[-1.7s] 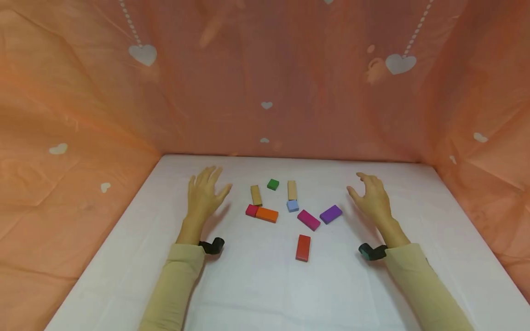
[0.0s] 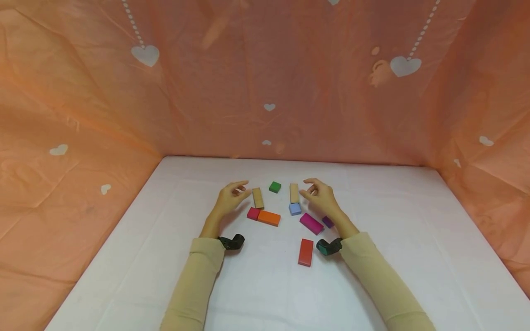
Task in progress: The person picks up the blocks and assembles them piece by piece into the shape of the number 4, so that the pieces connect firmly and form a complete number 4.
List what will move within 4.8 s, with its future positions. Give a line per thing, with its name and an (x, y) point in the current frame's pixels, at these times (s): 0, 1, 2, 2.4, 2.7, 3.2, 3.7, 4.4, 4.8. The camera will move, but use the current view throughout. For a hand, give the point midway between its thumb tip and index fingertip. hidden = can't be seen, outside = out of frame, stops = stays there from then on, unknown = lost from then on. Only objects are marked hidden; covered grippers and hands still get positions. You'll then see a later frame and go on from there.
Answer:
left hand: (245, 187) (250, 191) (252, 194) (254, 193) (254, 193) (255, 194) (257, 196) stops
right hand: (300, 187) (280, 188) (275, 187) stops

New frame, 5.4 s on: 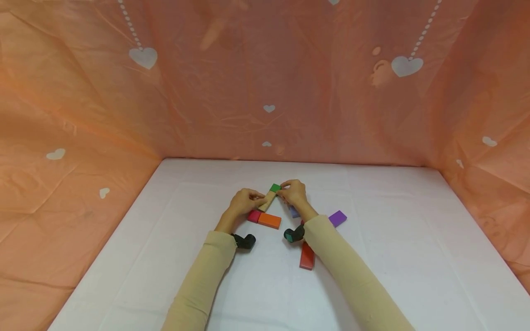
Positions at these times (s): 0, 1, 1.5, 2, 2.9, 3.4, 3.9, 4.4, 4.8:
right hand: (275, 189) (276, 190) (272, 199) (262, 212) (254, 215) (255, 215) (257, 215) (260, 216) (261, 216)

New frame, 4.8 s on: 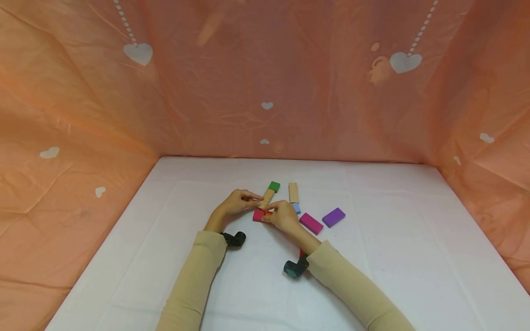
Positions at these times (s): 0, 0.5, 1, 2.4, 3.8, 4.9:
left hand: (258, 202) (258, 202) (257, 203) (256, 211) stops
right hand: (259, 214) (261, 214) (261, 214) (269, 216) (281, 219) (280, 217)

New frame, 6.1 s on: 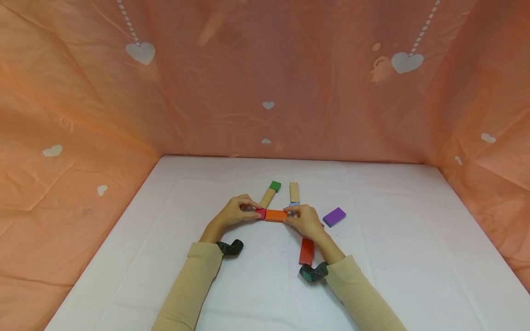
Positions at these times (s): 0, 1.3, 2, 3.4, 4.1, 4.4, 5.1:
small light blue square block: (295, 204) (295, 209) (295, 208) (294, 212) (294, 214) stops
right hand: (281, 216) (295, 207) (294, 207) (294, 211) (294, 214) stops

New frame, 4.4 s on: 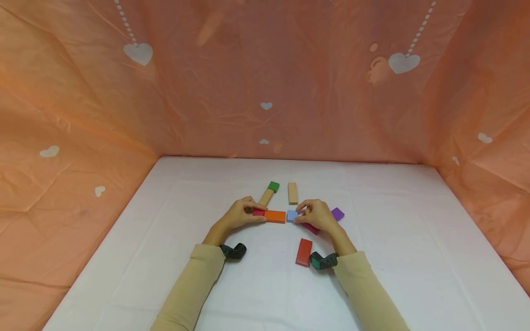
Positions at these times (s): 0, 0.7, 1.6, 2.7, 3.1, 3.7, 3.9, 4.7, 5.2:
right hand: (292, 216) (292, 218) (291, 218) (292, 216) (298, 215) (306, 219) (307, 220) stops

